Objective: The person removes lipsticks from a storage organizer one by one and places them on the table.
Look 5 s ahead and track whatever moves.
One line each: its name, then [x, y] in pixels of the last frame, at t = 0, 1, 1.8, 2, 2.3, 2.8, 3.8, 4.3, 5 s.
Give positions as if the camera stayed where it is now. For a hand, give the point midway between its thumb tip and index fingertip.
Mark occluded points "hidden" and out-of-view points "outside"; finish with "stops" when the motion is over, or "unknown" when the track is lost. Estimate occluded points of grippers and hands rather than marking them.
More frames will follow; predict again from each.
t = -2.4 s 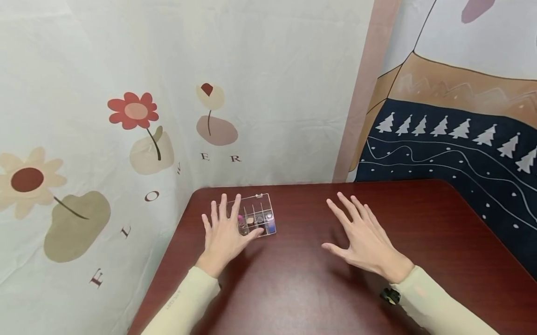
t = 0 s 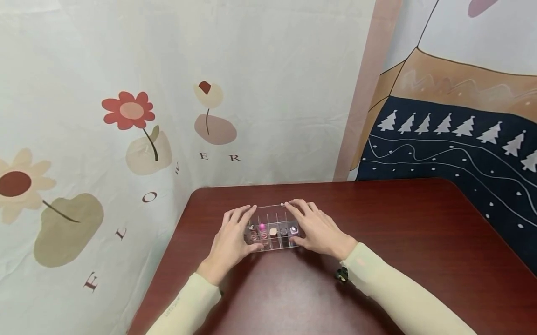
clear plastic lipstick organizer: [273, 229] [294, 232] [316, 232] stops
pink lipstick: [263, 227] [287, 230] [308, 230] [308, 230] [309, 230] [309, 230] [309, 230] [310, 229] [313, 221]
brown lipstick with silver top: [253, 228] [277, 230] [298, 230] stops
blue and lilac gradient lipstick: [294, 234] [320, 238] [342, 241] stops
left hand: [252, 227] [269, 229] [290, 228] stops
right hand: [280, 221] [307, 225] [329, 227] [330, 228] [323, 222] [306, 222] [300, 230] [301, 229] [306, 215]

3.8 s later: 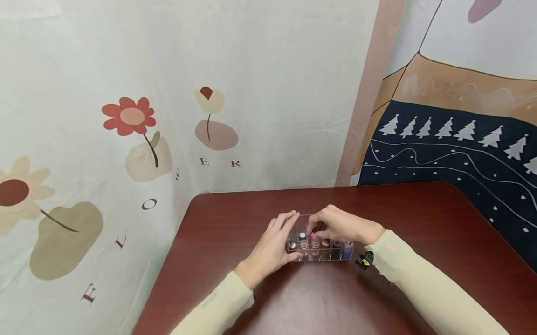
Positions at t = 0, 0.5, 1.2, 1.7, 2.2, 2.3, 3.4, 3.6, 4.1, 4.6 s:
pink lipstick: [313, 236] [315, 236] [318, 227] [333, 215] [349, 202] [353, 200] [370, 218] [369, 222] [369, 223] [370, 218]
right hand: [305, 237] [305, 236] [310, 221] [327, 209] [345, 197] [349, 196] [363, 214] [362, 217] [362, 218] [359, 212]

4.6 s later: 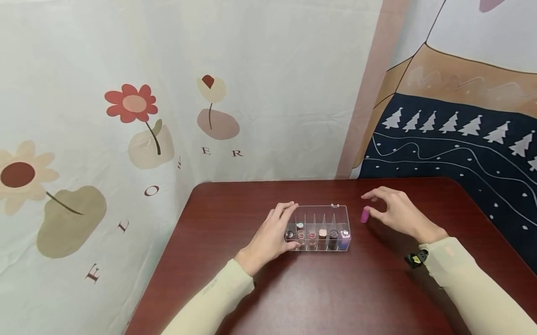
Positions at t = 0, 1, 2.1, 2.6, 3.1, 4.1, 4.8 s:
right hand: [357, 204] [326, 209] [300, 220] [294, 224] [292, 225] [291, 226] [292, 220]

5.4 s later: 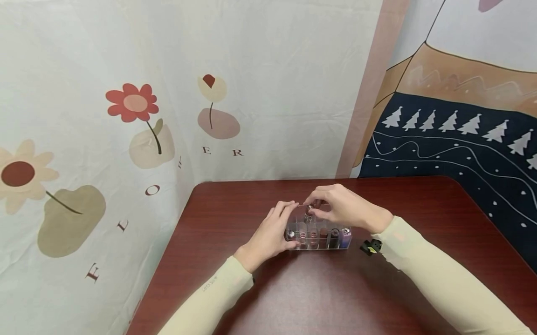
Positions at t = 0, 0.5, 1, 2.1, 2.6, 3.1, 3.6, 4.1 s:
brown lipstick with silver top: [309, 213] [325, 208] [346, 200] [381, 195] [380, 204] [378, 212] stops
right hand: [301, 210] [321, 203] [343, 196] [381, 191] [379, 200] [375, 207] [373, 211] [373, 211]

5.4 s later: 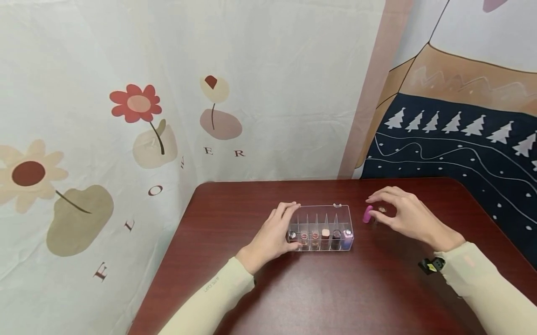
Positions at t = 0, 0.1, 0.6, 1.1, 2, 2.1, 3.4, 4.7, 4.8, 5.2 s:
blue and lilac gradient lipstick: [347, 239] [347, 239] [347, 239] [347, 239] [347, 239] [347, 239] [347, 239] [347, 229] stops
right hand: [363, 210] [361, 211] [352, 221] [344, 231] [337, 239] [337, 239] [337, 235] [341, 228] stops

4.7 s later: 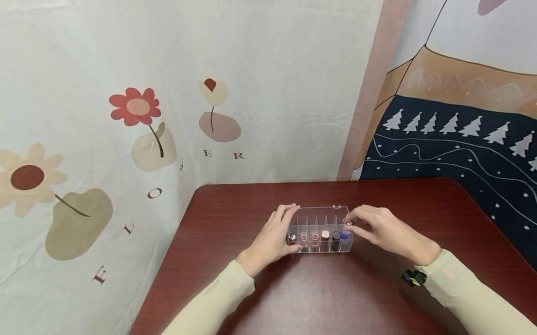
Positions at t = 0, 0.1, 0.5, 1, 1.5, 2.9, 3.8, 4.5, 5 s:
blue and lilac gradient lipstick: [347, 231] [346, 231] [347, 229] [345, 225] [347, 221] [369, 208] [388, 201] [396, 202] [396, 206]
right hand: [340, 229] [341, 229] [342, 228] [341, 224] [342, 218] [365, 204] [386, 195] [393, 196] [393, 201]

